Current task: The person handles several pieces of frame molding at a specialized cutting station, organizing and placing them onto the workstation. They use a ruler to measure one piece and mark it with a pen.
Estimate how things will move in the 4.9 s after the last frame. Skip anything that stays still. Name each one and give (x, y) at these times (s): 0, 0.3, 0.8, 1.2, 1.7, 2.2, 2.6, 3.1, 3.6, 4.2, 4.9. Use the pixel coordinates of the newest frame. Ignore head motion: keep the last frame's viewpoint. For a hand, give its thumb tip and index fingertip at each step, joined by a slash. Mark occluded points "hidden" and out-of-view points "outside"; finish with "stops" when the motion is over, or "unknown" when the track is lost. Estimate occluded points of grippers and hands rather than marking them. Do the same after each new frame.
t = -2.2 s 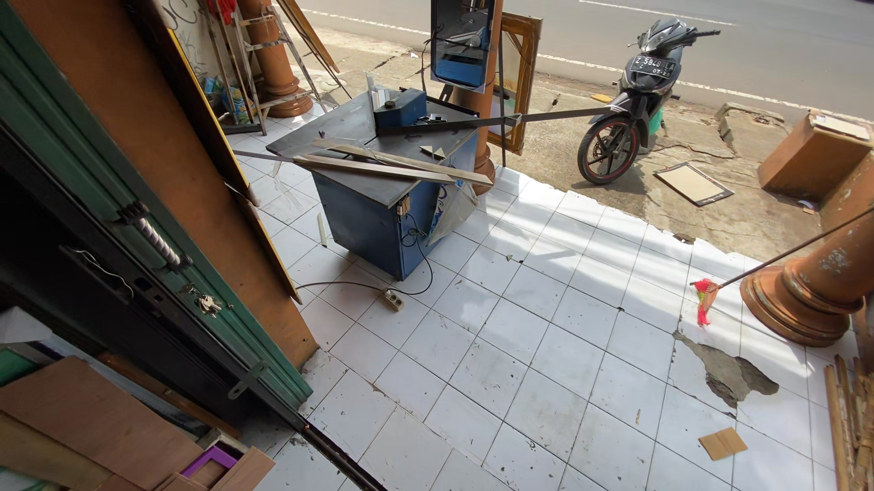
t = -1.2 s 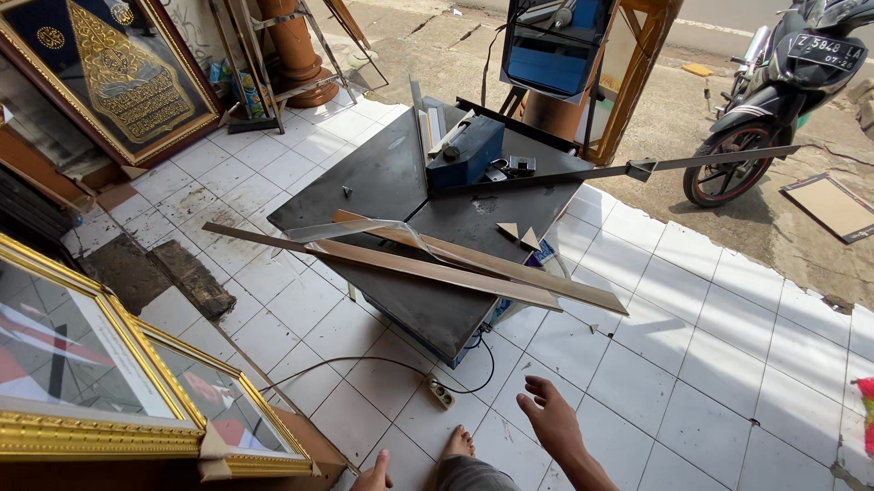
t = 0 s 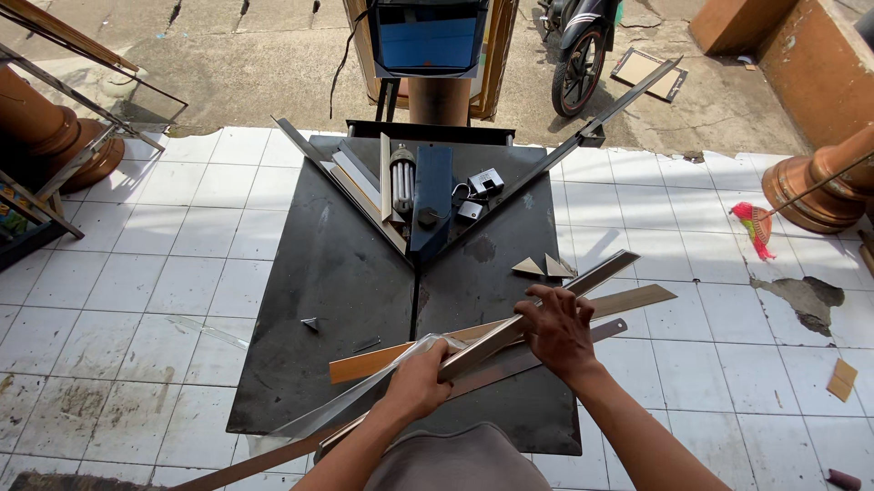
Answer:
mitered frame molding with black side: (475, 355) (485, 243) (394, 381) (383, 472) (405, 464) (385, 393) (399, 339) (407, 327) (393, 348) (357, 305) (369, 305)
long steel ruler: (417, 405) (417, 405) (417, 405) (430, 408) (472, 384) (470, 381) (461, 343) (469, 334) (466, 352) (437, 299) (455, 311)
left hand: (448, 386)/(448, 362) (478, 291)/(475, 259) (253, 348)/(287, 329) outside/(256, 468) outside/(267, 485) (241, 373)/(277, 368) (264, 279)/(299, 283) (291, 261)/(321, 267) (269, 297)/(301, 298) (215, 265)/(246, 264) (258, 257)/(286, 260)
right hand: (535, 327)/(519, 314) (475, 239)/(474, 239) (426, 360)/(460, 383) (447, 408)/(439, 382) (475, 384)/(491, 383) (513, 379)/(518, 375) (537, 341)/(536, 352) (547, 267)/(550, 255) (490, 285)/(488, 283) (450, 203)/(449, 202) (452, 249)/(458, 254)

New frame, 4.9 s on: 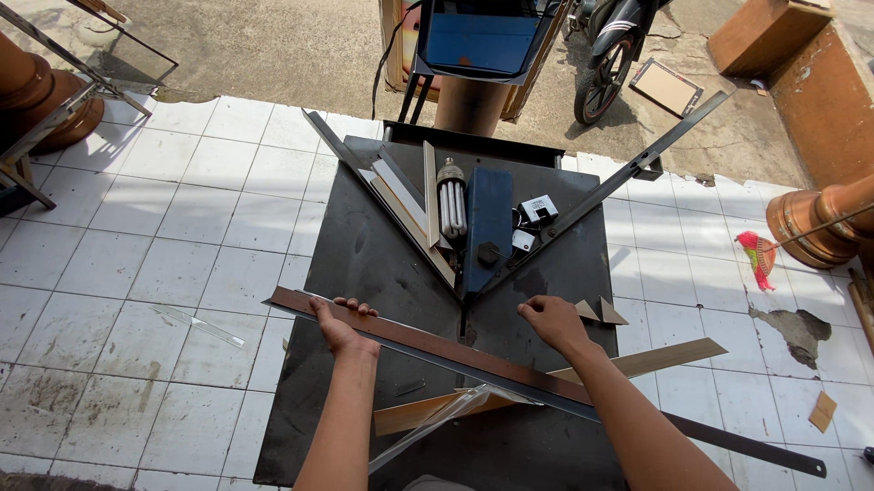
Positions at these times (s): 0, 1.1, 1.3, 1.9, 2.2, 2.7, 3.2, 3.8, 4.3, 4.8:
mitered frame molding with black side: (430, 360) outside outside outside outside (695, 484) (519, 461) outside (443, 457) (420, 387)
long steel ruler: (530, 378) outside outside outside outside (733, 470) (576, 445) outside (515, 451) (496, 431)
light wood-grain frame molding: (553, 383) (553, 383) (553, 383) (553, 383) (553, 383) (553, 383) (553, 383) (562, 426) (561, 410) (532, 415)
clear plastic wrapping strip: (434, 421) (434, 421) (434, 421) (434, 421) (434, 421) (434, 421) (434, 421) (419, 427) (438, 445) outside
left hand: (310, 299)/(341, 304) outside outside outside outside (634, 484)/(625, 461) (425, 444)/(425, 429) (353, 478)/(376, 473) (318, 418)/(343, 413) (356, 318)/(377, 324)
right hand: (523, 303)/(523, 304) outside outside outside outside (764, 485)/(739, 474) (606, 473)/(594, 465) (543, 463)/(516, 434) (547, 443)/(557, 444) (466, 364)/(469, 358)

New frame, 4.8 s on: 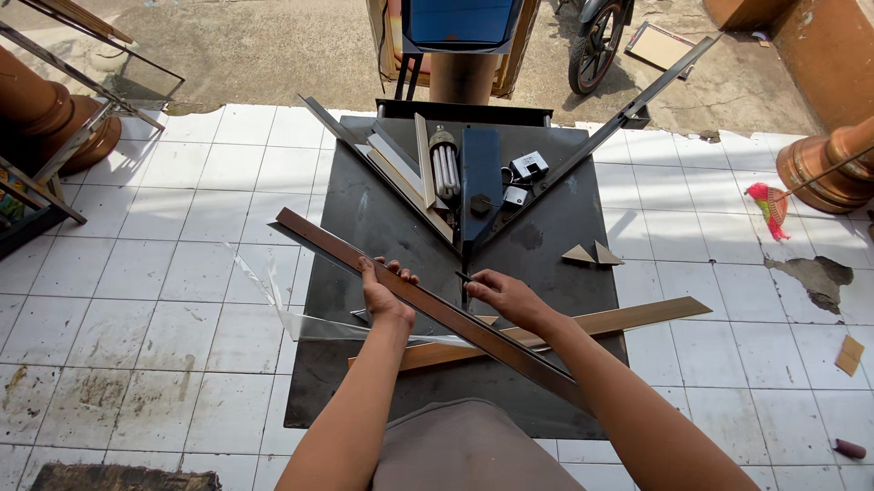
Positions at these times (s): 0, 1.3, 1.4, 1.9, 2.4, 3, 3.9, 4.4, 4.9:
mitered frame molding with black side: (426, 315) (441, 324) (444, 321) (440, 323) (433, 321) (434, 319) (431, 318) (408, 319) (410, 329)
long steel ruler: (498, 346) (486, 328) (490, 328) (487, 330) (482, 329) (483, 327) (478, 324) (494, 339) (492, 344)
black and gold pen: (468, 280) (486, 316) (490, 314) (493, 312) (491, 315) (492, 313) (487, 312) (501, 283) (510, 343)
left hand: (361, 257)/(381, 262) (320, 251)/(324, 258) (321, 257)/(320, 257) (302, 267)/(325, 261) (308, 261)/(322, 262) (310, 257)/(323, 256) (304, 258)/(318, 258) (290, 278)/(305, 281) (269, 300)/(284, 304)
right hand: (463, 284)/(468, 286) (491, 327)/(484, 318) (493, 326)/(487, 317) (492, 325)/(483, 320) (496, 327)/(484, 314) (498, 324)/(484, 312) (491, 322)/(477, 312) (491, 298)/(475, 287) (486, 360)/(482, 333)

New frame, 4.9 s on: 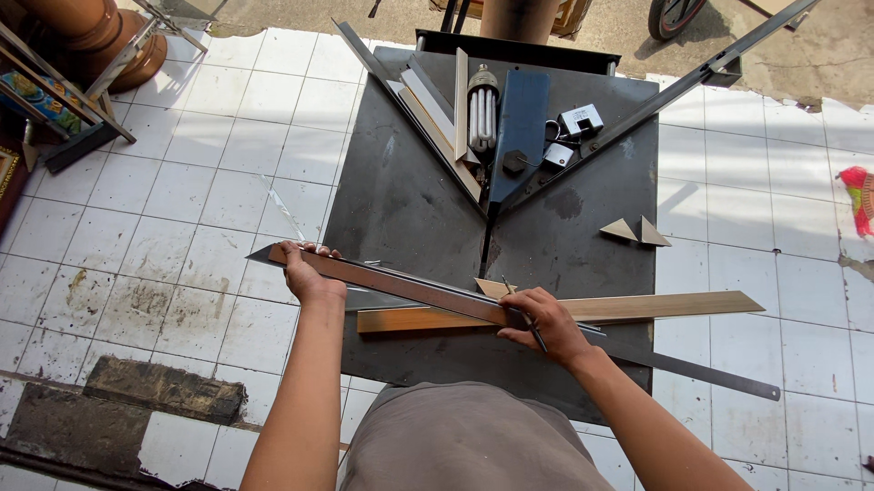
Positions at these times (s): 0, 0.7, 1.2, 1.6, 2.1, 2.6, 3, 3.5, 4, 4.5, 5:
mitered frame molding with black side: (423, 289) (415, 270) (403, 270) (394, 269) (375, 256) (376, 258) (378, 257) (377, 255) (373, 253) stops
long steel ruler: (508, 316) (528, 303) (534, 306) (526, 308) (517, 294) (521, 297) (523, 297) (521, 298) (517, 296) (514, 300) (507, 304)
black and gold pen: (527, 319) (555, 299) (566, 252) (575, 247) (597, 233) (604, 233) (604, 235) (604, 237) (607, 234) (614, 231) (609, 238)
left hand: (284, 240)/(298, 246) (255, 224)/(275, 227) (230, 232)/(249, 232) (222, 237)/(242, 237) (203, 219)/(217, 225) (202, 219)/(216, 226) (207, 218)/(217, 226) (205, 214)/(217, 223) (191, 213)/(209, 218) stops
right hand: (499, 332)/(499, 303) (515, 311)/(513, 285) (551, 260)/(536, 251) (550, 262)/(548, 269) (567, 259)/(570, 266) (577, 271)/(578, 270) (579, 275)/(578, 274) (578, 277)/(579, 276) (581, 277)/(581, 275) (581, 271)/(583, 271) (578, 280)/(580, 278)

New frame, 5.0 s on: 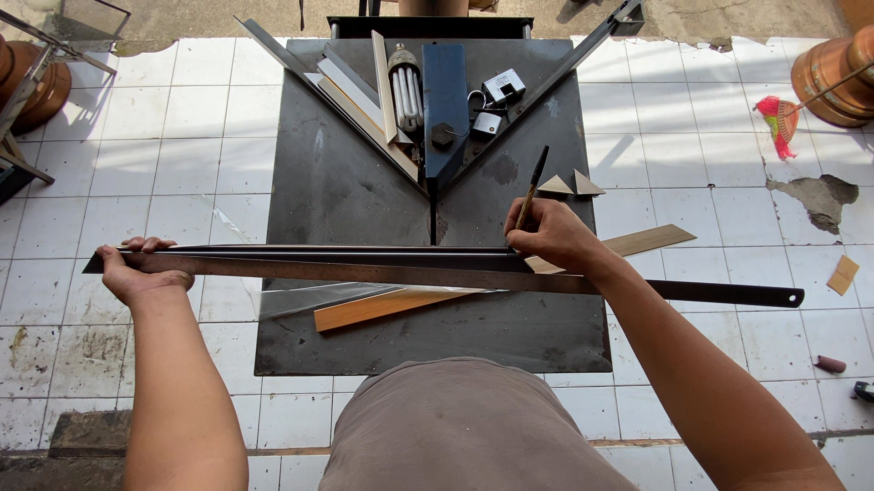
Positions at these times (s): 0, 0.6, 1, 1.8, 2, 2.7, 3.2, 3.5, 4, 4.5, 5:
mitered frame molding with black side: (317, 255) (315, 253) (312, 253) (311, 256) (310, 259) (327, 284) (328, 294) stops
long steel ruler: (462, 278) (457, 277) (448, 275) (456, 273) (455, 275) (420, 296) (428, 301) stops
black and gold pen: (531, 194) (528, 194) (545, 196) (530, 251) (524, 256) (512, 290) (530, 267) (517, 266) (506, 256) stops
left hand: (104, 244)/(127, 245) (104, 241)/(124, 243) (98, 243)/(121, 243) (101, 241)/(123, 247) (102, 246)/(121, 251) (147, 277)/(172, 277) (163, 292)/(186, 290) stops
right hand: (510, 239)/(511, 238) (508, 240)/(509, 239) (514, 217)/(500, 225) (507, 285)/(523, 272) (504, 278)/(519, 276) (499, 293)/(507, 283) (508, 263)/(488, 255) (488, 267)/(485, 264) (485, 261)/(490, 279) stops

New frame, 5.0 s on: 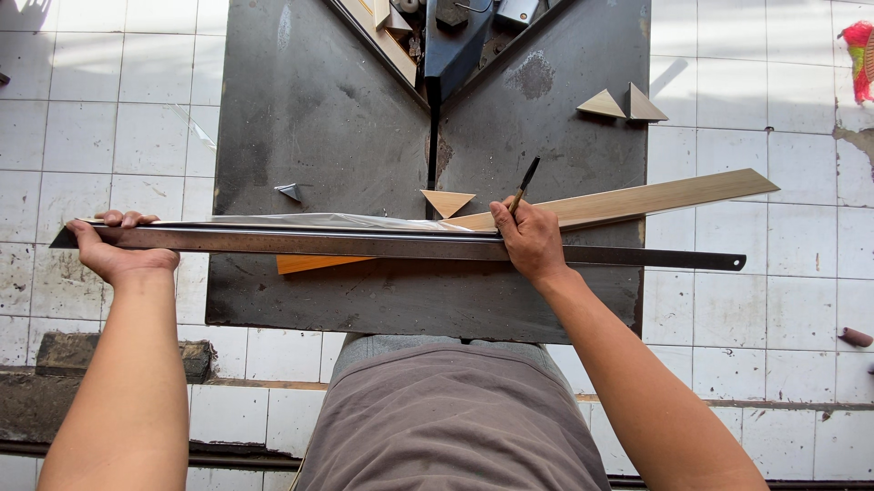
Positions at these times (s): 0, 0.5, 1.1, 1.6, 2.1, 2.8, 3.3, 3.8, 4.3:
mitered frame molding with black side: (298, 230) (297, 229) (295, 227) (295, 229) (273, 255) (297, 218) (367, 237) (384, 286) (425, 277)
long steel ruler: (421, 247) (419, 247) (415, 246) (411, 248) (385, 265) (447, 289) (446, 303) (421, 342) (400, 339)
black and gold pen: (520, 192) (523, 194) (522, 191) (569, 206) (438, 257) (463, 253) (520, 247) (512, 276) (551, 265)
left hand: (70, 219)/(102, 217) (64, 218)/(98, 216) (64, 216)/(97, 214) (59, 219)/(89, 218) outside/(77, 234) (97, 217)/(111, 227) (398, 294)/(396, 274) (378, 345)/(374, 324) (375, 343)/(366, 324)
right hand: (494, 204)/(502, 226) (497, 204)/(505, 228) (498, 204)/(503, 221) (533, 196)/(521, 191) (438, 270)/(432, 248) (442, 267)/(436, 236) (503, 264)/(487, 226) (503, 286)/(477, 262) (539, 280)/(524, 246)

